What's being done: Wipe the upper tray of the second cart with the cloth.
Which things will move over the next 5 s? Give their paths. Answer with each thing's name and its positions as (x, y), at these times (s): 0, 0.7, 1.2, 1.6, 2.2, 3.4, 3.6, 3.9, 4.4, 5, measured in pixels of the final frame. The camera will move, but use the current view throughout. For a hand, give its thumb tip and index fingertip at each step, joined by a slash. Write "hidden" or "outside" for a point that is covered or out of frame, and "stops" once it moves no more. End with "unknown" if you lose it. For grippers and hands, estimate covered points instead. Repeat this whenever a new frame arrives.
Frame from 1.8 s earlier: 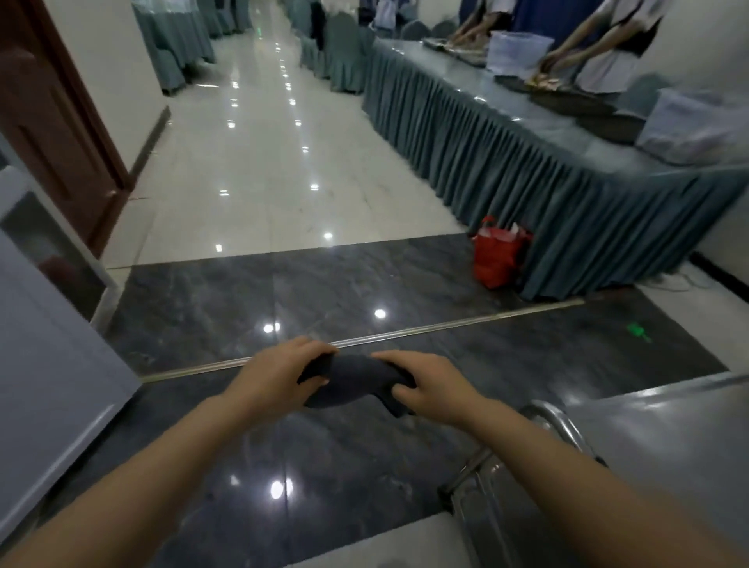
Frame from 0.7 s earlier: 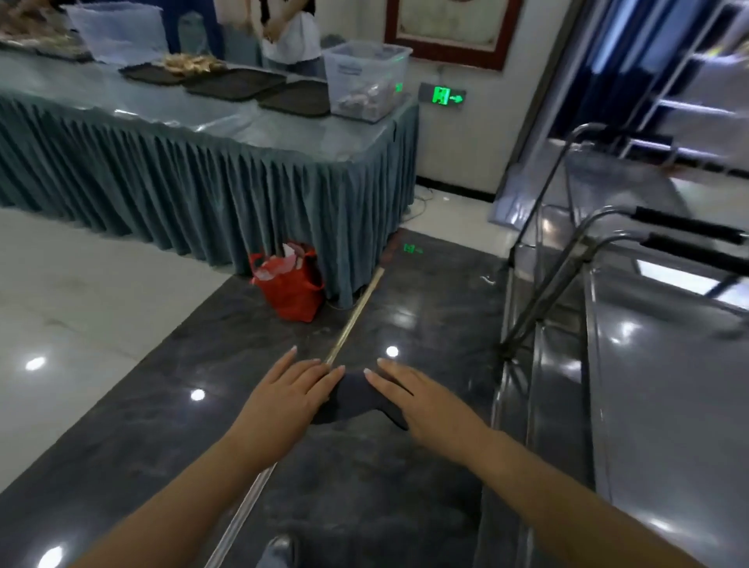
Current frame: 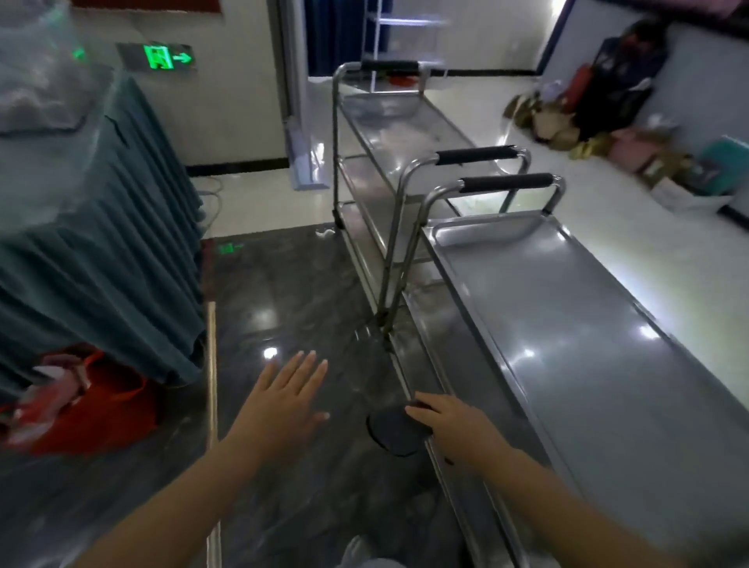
dark folded cloth: (400, 430) (443, 370) (448, 378) (465, 405) (466, 398) (488, 390) (513, 417) (560, 456) (523, 395) (533, 412)
left hand: (331, 406)/(325, 352) (405, 330)/(427, 311) (420, 343)/(436, 330) (449, 363)/(460, 352) (449, 367)/(461, 353) (472, 374)/(481, 364) stops
right hand: (437, 422)/(406, 399) (454, 384)/(453, 362) (449, 402)/(455, 378) (482, 428)/(486, 408) (472, 399)/(485, 387) (479, 388)/(494, 379) (505, 419)/(521, 410) (549, 445)/(573, 450) (515, 396)/(527, 386) (522, 414)/(539, 406)

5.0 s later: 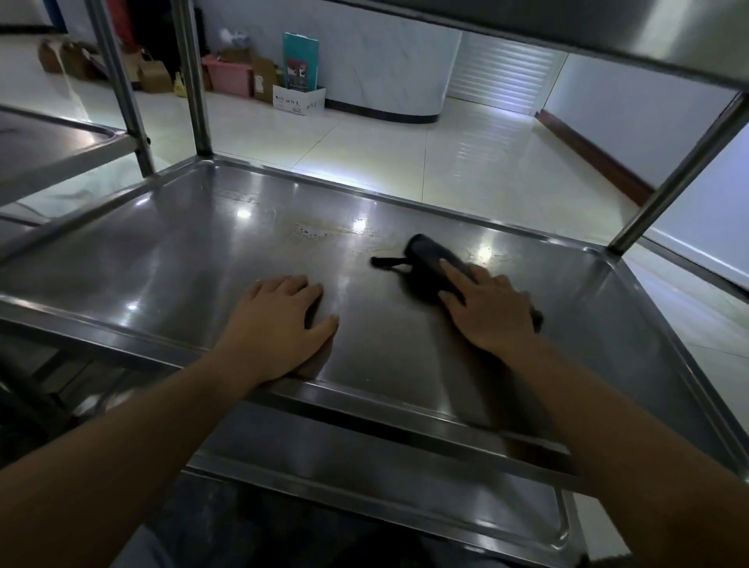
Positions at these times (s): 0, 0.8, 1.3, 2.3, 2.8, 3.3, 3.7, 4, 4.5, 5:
dark folded cloth: (451, 272) (421, 269) (288, 229) (218, 206) (342, 250) (547, 309) (408, 254) (476, 260) (560, 362) (549, 347)
left hand: (335, 314)/(320, 285) (294, 310)/(283, 283) (206, 290)/(203, 264) (164, 276)/(160, 263) (216, 299)/(218, 278) (371, 318)/(367, 296) (376, 323)/(369, 294) (377, 321)/(371, 289) (393, 319)/(384, 286) (407, 303)/(393, 279)
right hand: (443, 290)/(446, 258) (409, 276)/(423, 252) (277, 244)/(277, 209) (207, 220)/(217, 195) (324, 269)/(338, 242) (535, 320)/(546, 297) (391, 268)/(398, 244) (462, 271)/(474, 249) (536, 384)/(549, 344) (546, 368)/(550, 345)

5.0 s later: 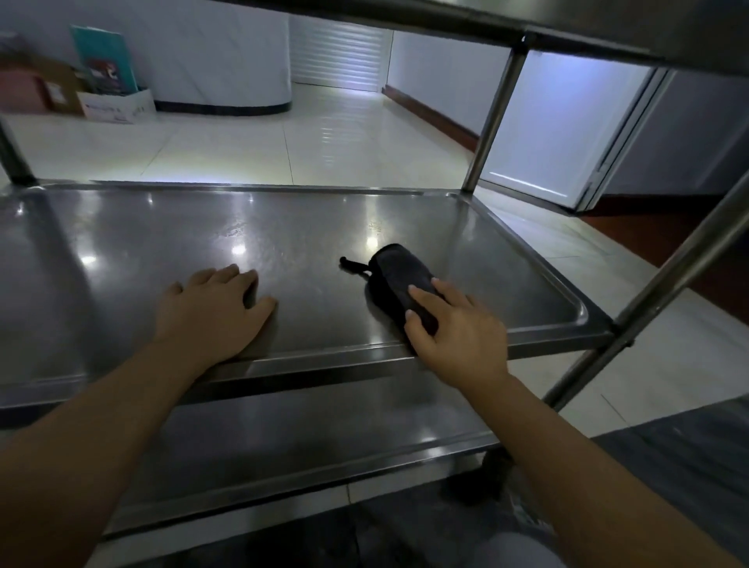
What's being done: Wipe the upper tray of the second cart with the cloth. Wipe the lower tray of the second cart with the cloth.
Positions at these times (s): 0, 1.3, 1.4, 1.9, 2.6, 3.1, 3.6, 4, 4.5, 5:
dark folded cloth: (410, 293) (282, 462) (256, 460) (190, 452) (150, 423) (176, 408) (233, 367) (161, 398) (246, 375) (365, 389)
left hand: (272, 293)/(254, 274) (182, 483)/(170, 431) (159, 483)/(147, 435) (125, 474)/(102, 438) (134, 491)/(59, 476) (138, 465)/(64, 464) (141, 464)/(67, 463) (140, 466)/(66, 463) (166, 469)/(103, 447) (233, 440)/(190, 422)
right hand: (410, 311)/(413, 291) (312, 486)/(284, 463) (282, 476)/(256, 454) (213, 464)/(194, 434) (153, 437)/(144, 412) (167, 427)/(160, 399) (225, 381)/(225, 356) (152, 414)/(147, 389) (245, 391)/(240, 367) (360, 406)/(361, 379)

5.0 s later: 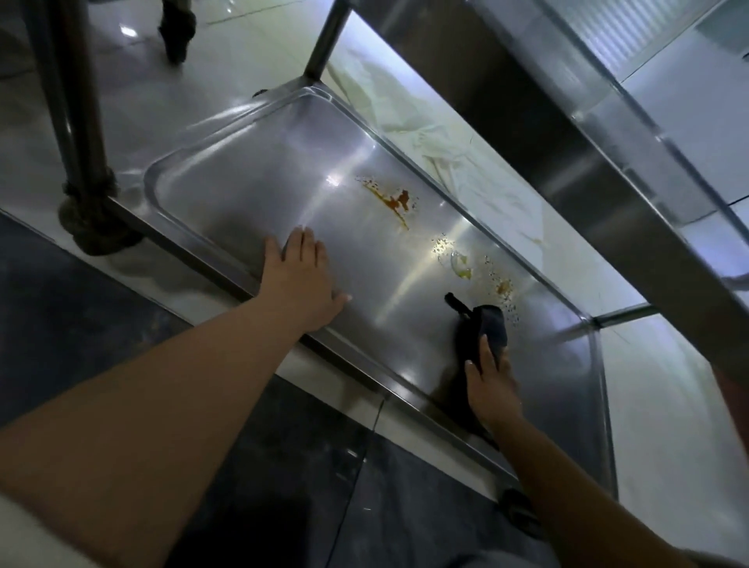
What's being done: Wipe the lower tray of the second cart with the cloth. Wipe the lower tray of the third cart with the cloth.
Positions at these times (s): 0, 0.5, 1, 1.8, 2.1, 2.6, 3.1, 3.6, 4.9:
dark folded cloth: (486, 349) (387, 255) (550, 385) (452, 286) (551, 371) (504, 354) (586, 408) (469, 354) hidden
left hand: (348, 286)/(318, 232) (362, 299)/(341, 240) (427, 330)/(400, 279) (425, 330)/(400, 277) (427, 333)/(419, 289) (454, 368)/(445, 317) (459, 368)/(447, 318) (394, 340)/(391, 302) unknown
right hand: (469, 360)/(484, 336) (376, 272)/(378, 243) (536, 389)/(551, 372) (445, 302)/(449, 273) (539, 377)/(552, 357) (491, 365)/(501, 338) (569, 410)/(588, 396) (455, 378)/(468, 336) unknown

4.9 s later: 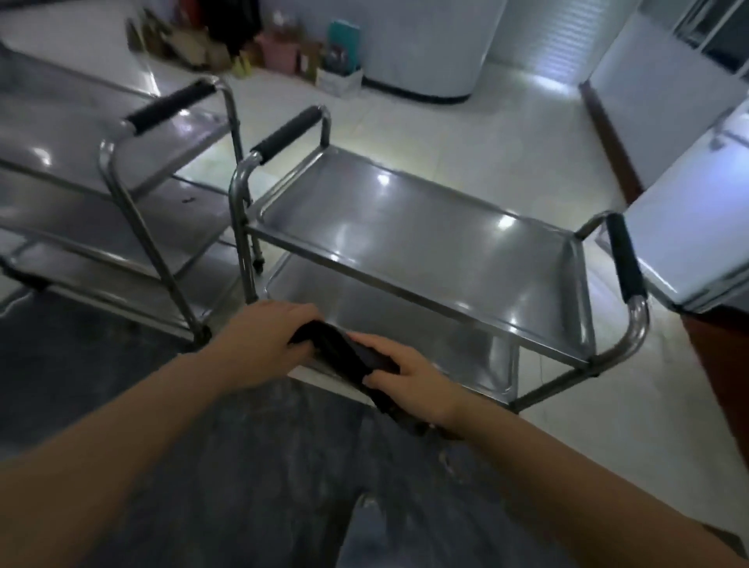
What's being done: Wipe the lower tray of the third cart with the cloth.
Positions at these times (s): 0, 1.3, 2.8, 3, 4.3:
dark folded cloth: (357, 365) outside (586, 96) (564, 79) (435, 96)
left hand: (313, 342)/(322, 329) outside/(746, 236) (559, 114)/(543, 101) (543, 107)/(526, 100) (461, 116)/(451, 125)
right hand: (367, 376)/(347, 334) outside (590, 96)/(581, 87) (569, 77)/(558, 72) (434, 97)/(436, 94)

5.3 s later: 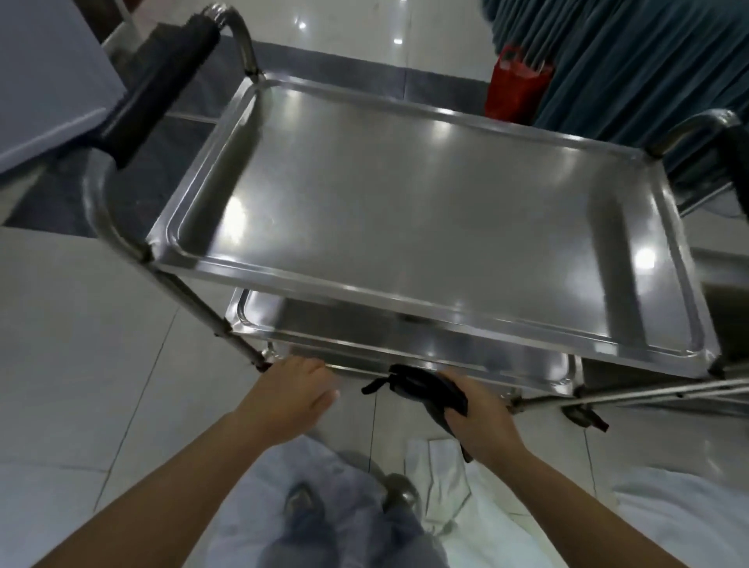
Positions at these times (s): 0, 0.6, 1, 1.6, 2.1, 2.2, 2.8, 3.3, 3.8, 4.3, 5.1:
dark folded cloth: (431, 394) (400, 381) (406, 378) (405, 375) (393, 360) (393, 359) (396, 356) (357, 335) (366, 324) (334, 331) (365, 321)
left hand: (334, 389)/(323, 394) (345, 382)/(339, 378) (361, 368)/(353, 354) (364, 367)/(333, 347) (365, 369)/(335, 346) (367, 372)/(335, 343) (331, 368)/(306, 334) (320, 366)/(290, 334) (323, 367)/(293, 335) (325, 368)/(295, 336) (331, 369)/(302, 333)
right hand: (445, 407)/(429, 383) (407, 387)/(406, 371) (418, 388)/(413, 373) (410, 389)/(409, 372) (392, 369)/(387, 353) (391, 368)/(386, 351) (395, 361)/(396, 345) (350, 336)/(355, 322) (359, 326)/(366, 312) (340, 340)/(333, 326) (365, 331)/(364, 315)

